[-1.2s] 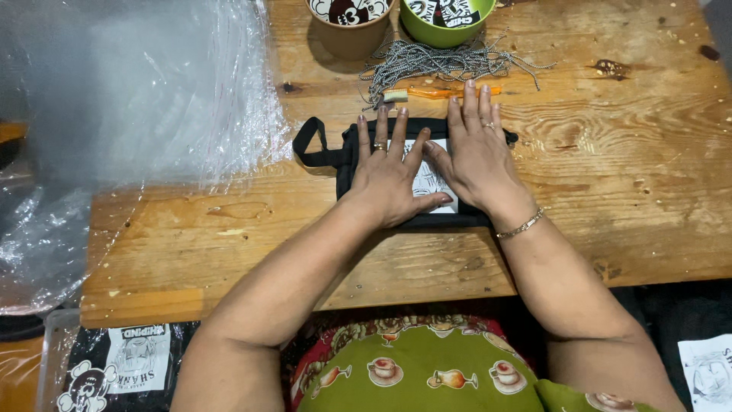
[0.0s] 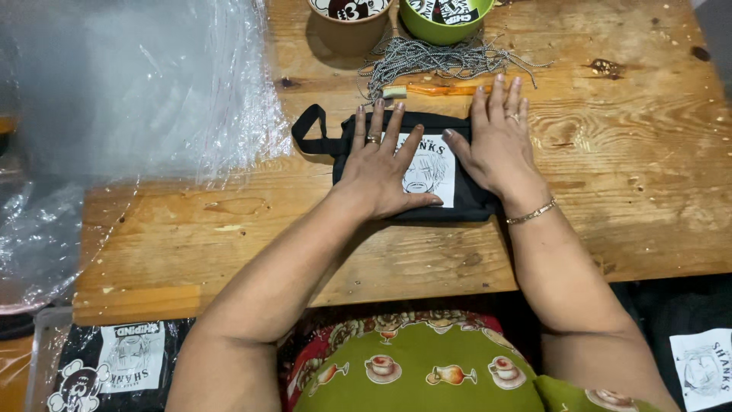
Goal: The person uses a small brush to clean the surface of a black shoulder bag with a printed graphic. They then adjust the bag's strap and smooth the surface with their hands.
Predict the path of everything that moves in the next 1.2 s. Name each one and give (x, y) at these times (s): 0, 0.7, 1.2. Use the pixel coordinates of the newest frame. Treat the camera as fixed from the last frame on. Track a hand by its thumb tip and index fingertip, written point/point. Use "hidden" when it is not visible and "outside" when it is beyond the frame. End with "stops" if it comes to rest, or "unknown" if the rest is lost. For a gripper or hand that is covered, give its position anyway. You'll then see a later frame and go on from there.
right hand: (441, 131)/(477, 90) (439, 132)/(467, 89) (419, 145)/(446, 103)

